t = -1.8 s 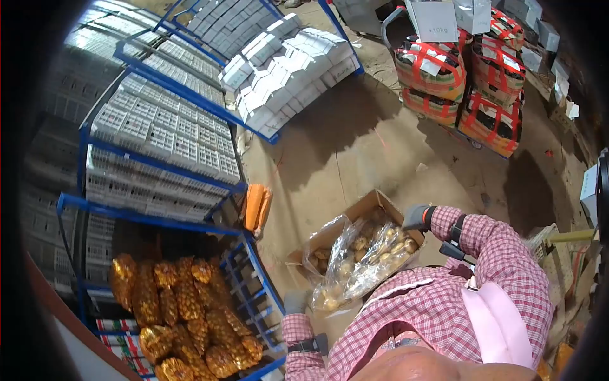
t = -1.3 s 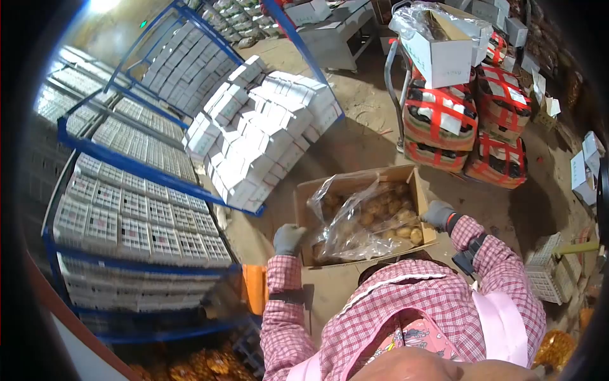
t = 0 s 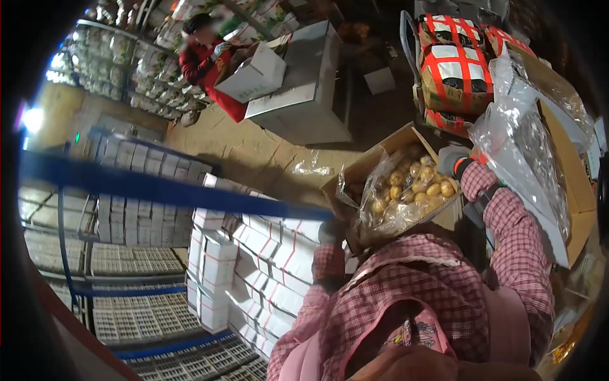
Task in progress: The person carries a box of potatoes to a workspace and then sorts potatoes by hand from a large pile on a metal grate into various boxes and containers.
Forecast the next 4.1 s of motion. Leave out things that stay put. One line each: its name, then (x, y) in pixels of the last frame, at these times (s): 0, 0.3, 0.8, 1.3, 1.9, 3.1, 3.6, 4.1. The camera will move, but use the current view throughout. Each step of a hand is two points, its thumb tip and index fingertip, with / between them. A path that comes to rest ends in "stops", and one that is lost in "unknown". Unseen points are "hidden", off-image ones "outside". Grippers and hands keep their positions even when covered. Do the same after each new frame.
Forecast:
brown cardboard box of potatoes: (398, 190) (391, 147) (351, 67) (318, 20) (299, 22) hidden hidden hidden
left hand: (347, 225)/(341, 227) (338, 152)/(334, 156) (313, 71)/(310, 77) (289, 32)/(290, 37) (286, 30)/(290, 36) (401, 133)/(405, 138) (405, 208)/(407, 208) (430, 278)/(427, 278)
right hand: (442, 167)/(446, 163) (439, 149)/(445, 150) (396, 71)/(406, 73) (352, 8)/(359, 8) (314, 7)/(317, 6) (327, 104)/(334, 106) (347, 183)/(351, 183) (377, 280)/(376, 277)

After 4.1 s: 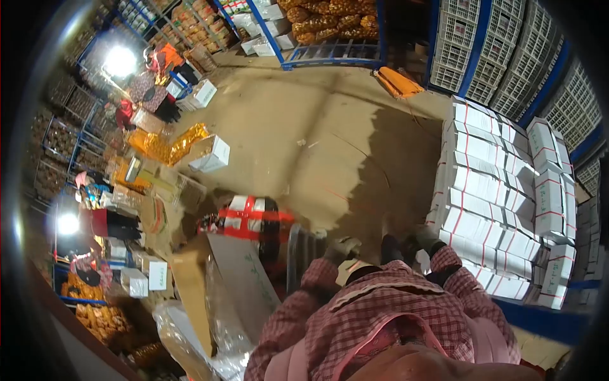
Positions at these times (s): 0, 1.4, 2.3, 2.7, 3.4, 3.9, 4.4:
left hand: (356, 242)/(359, 241) (234, 134)/(238, 136) (212, 196)/(214, 194) (172, 215)/(174, 214) (168, 243)/(170, 241) (147, 286)/(149, 285) (146, 307)/(147, 304)
right hand: (406, 235)/(407, 237) (243, 89)/(243, 100) (168, 153)/(171, 158) (144, 181)/(147, 185) (130, 238)/(134, 239) (136, 234)/(139, 234) (120, 276)/(122, 277)

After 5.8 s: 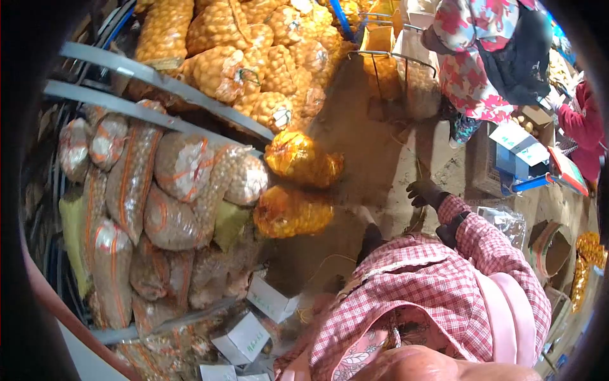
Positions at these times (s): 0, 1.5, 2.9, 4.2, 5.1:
left hand: (338, 279)/(336, 277) (330, 60)/(330, 62) (352, 9)/(351, 11) (359, 1)/(356, 0) outside
right hand: (413, 187)/(411, 191) (395, 60)/(394, 63) (382, 6)/(380, 7) outside outside

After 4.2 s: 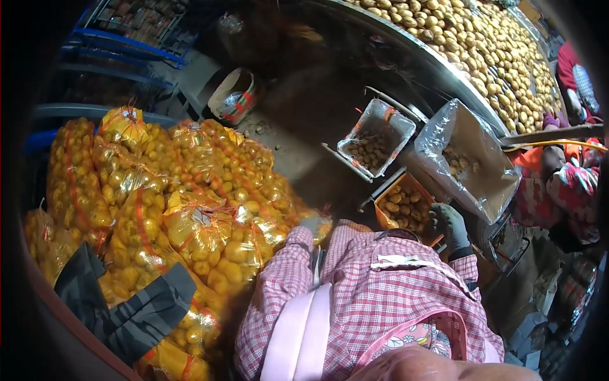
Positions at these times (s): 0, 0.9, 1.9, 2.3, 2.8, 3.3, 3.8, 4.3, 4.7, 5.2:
round cardboard container with red tape: (233, 96) (233, 96) (233, 96) (233, 96) (233, 96) (233, 96) (238, 98) (209, 100) stops
left hand: (317, 217)/(316, 223) (295, 168)/(296, 171) (260, 141)/(262, 144) (237, 130)/(240, 135) (232, 108)/(235, 112) (232, 98)/(234, 103) (243, 83)/(243, 86) (241, 73)/(240, 75) (253, 75)/(251, 75) (263, 70)/(263, 69)
right hand: (444, 208)/(436, 205) (392, 153)/(385, 154) (333, 104)/(327, 107) (283, 72)/(282, 74) (276, 53)/(275, 58) (276, 71)/(276, 73) (271, 77)/(274, 74) (272, 83)/(273, 81) (278, 69)/(277, 73) (275, 70)/(274, 72)

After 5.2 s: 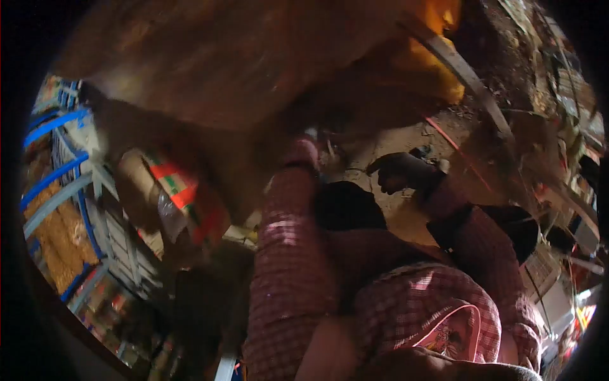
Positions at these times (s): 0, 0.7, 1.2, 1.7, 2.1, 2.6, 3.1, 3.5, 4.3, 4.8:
left hand: (307, 138)/(298, 130) (380, 173)/(388, 163) unknown
right hand: (381, 175)/(370, 172) (465, 228)/(422, 176) unknown

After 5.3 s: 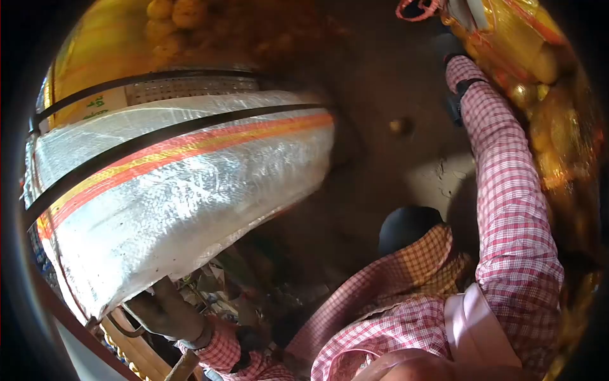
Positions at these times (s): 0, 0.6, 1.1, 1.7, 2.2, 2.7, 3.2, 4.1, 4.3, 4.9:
handful of small potatoes: hidden hidden (402, 161) (428, 176) (453, 192) (406, 274) outside hidden hidden hidden
left hand: (147, 274)/(127, 269) (148, 267)/(128, 264) (153, 269)/(126, 264) (341, 251)/(342, 230) (385, 184)/(389, 174) (382, 290)/(399, 261) outside/(317, 369) outside outside outside
right hand: (430, 49)/(435, 44) (434, 52)/(442, 49) (402, 146)/(413, 144) (378, 125)/(378, 117) (447, 179)/(444, 188) (424, 261)/(413, 259) outside outside outside outside

